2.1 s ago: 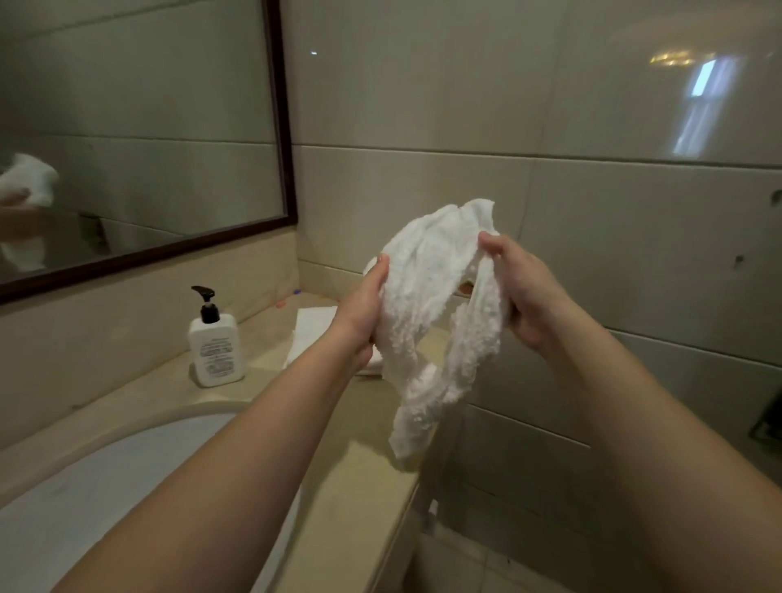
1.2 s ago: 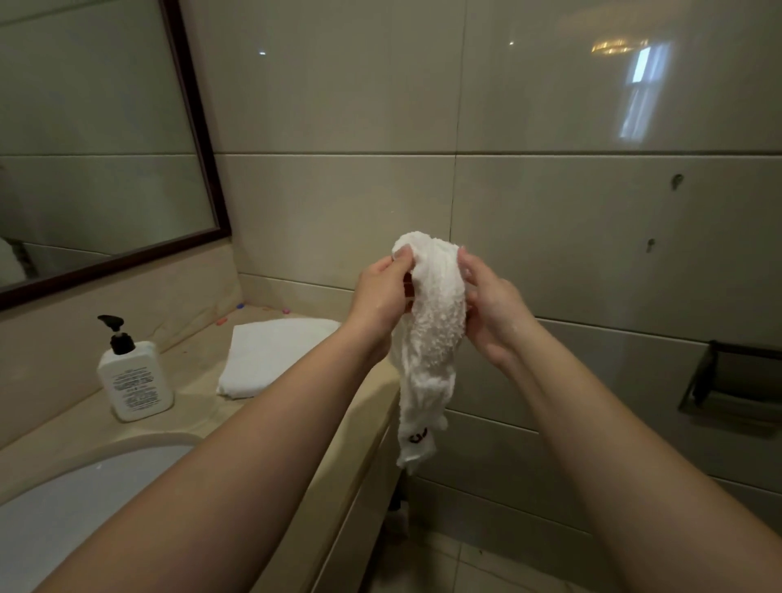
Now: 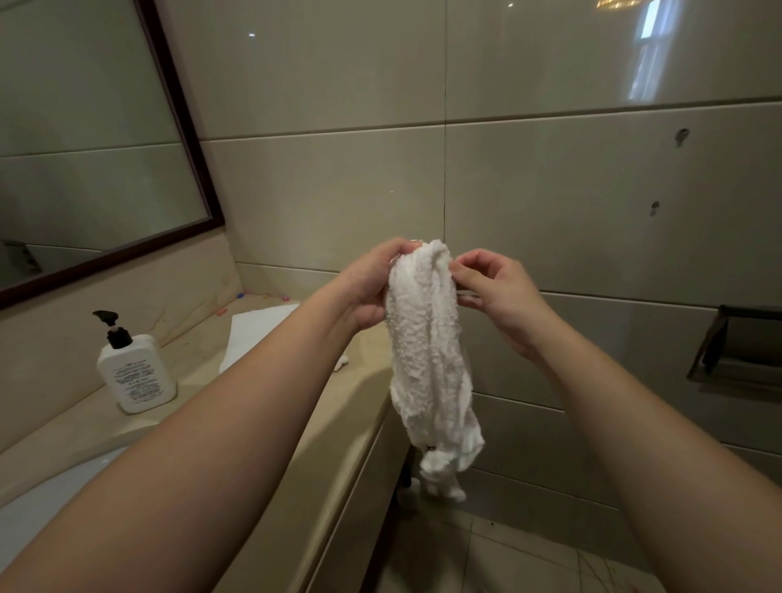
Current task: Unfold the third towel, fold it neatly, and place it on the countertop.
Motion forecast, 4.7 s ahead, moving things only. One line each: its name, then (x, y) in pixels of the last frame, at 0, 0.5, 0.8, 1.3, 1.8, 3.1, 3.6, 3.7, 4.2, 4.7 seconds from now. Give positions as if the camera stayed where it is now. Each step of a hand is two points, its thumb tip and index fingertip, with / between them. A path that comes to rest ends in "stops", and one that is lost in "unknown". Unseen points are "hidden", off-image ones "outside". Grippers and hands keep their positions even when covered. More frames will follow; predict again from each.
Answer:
white towel with red flower emblem: (430, 357) (420, 352) (438, 361) (442, 375) (438, 360) (432, 319) (428, 344) (423, 370) (410, 354) (428, 395)
left hand: (423, 251)/(438, 265) (423, 268)/(426, 287) (444, 269)/(439, 297) (451, 292)/(464, 306) (426, 297)/(440, 297) (313, 271)/(308, 281) (271, 256)/(276, 270) (256, 250)/(260, 265) (278, 265)/(282, 277) (285, 290)/(291, 289)
right hand: (448, 267)/(449, 272) (446, 260)/(451, 267) (434, 270)/(435, 278) (440, 248)/(452, 262) (443, 281)/(458, 310) (528, 251)/(521, 256) (544, 261)/(542, 260) (540, 253)/(538, 253) (527, 230)/(517, 229) (505, 260)/(502, 270)

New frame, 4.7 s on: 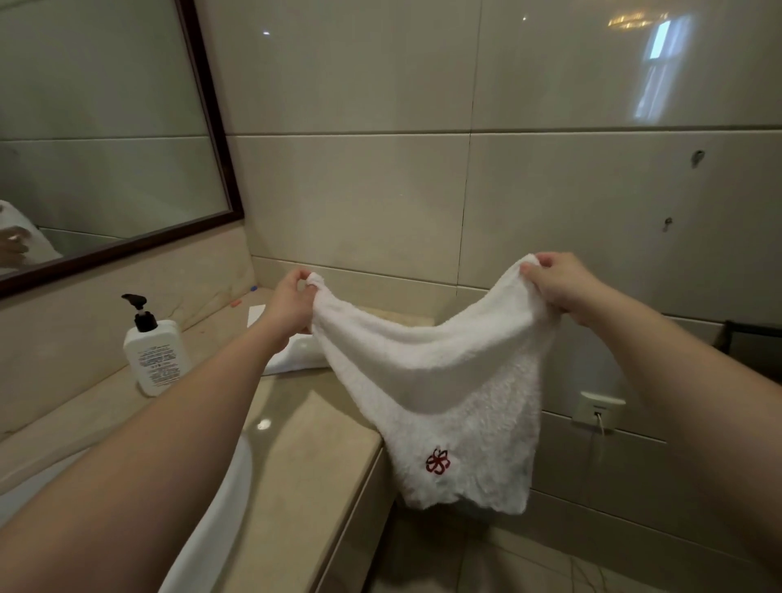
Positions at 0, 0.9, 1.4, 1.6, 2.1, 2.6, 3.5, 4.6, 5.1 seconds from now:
white towel with red flower emblem: (446, 391) (497, 364) (522, 373) (519, 366) (544, 362) (524, 389) (490, 342) (357, 220) (304, 268)
left hand: (312, 283)/(318, 283) (395, 269)/(388, 261) (431, 299)/(418, 293) (425, 285)/(411, 285) (444, 261)/(428, 270) (554, 243)/(545, 265) (485, 221)/(508, 230) (273, 56)/(287, 74) (231, 166)/(242, 183)
right hand: (525, 265)/(522, 275) (646, 238)/(633, 233) (644, 314)/(653, 310) (646, 312)/(663, 317) (671, 274)/(702, 297) (561, 255)/(564, 263) (526, 226)/(539, 228) (386, 72)/(395, 88) (358, 194)/(364, 199)

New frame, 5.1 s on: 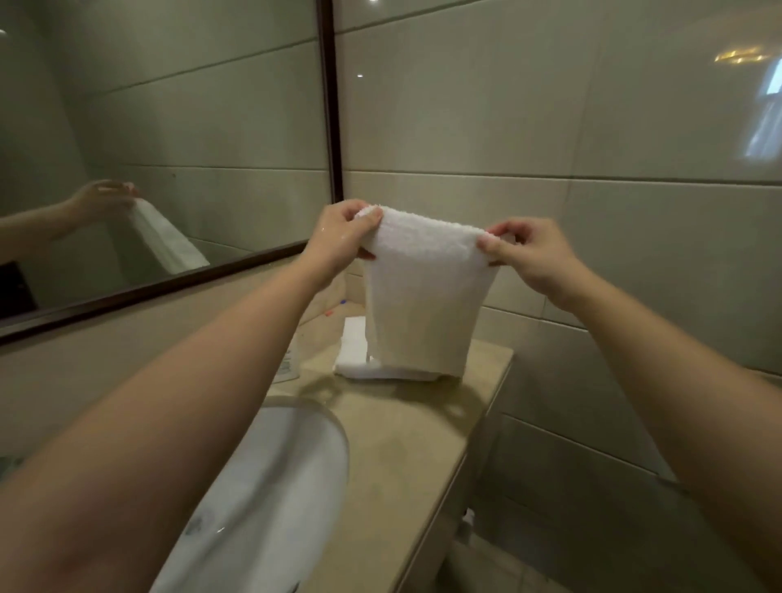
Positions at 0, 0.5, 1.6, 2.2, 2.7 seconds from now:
white towel with red flower emblem: (422, 291) (410, 419) (416, 395) (402, 331) (386, 339)
left hand: (376, 205)/(381, 218) (372, 359)/(358, 362) (404, 372)/(372, 380) (378, 309)/(372, 305) (377, 324)/(373, 310)
right hand: (477, 233)/(479, 236) (448, 374)/(452, 386) (442, 378)/(461, 378) (435, 309)/(448, 300) (396, 317)/(399, 303)

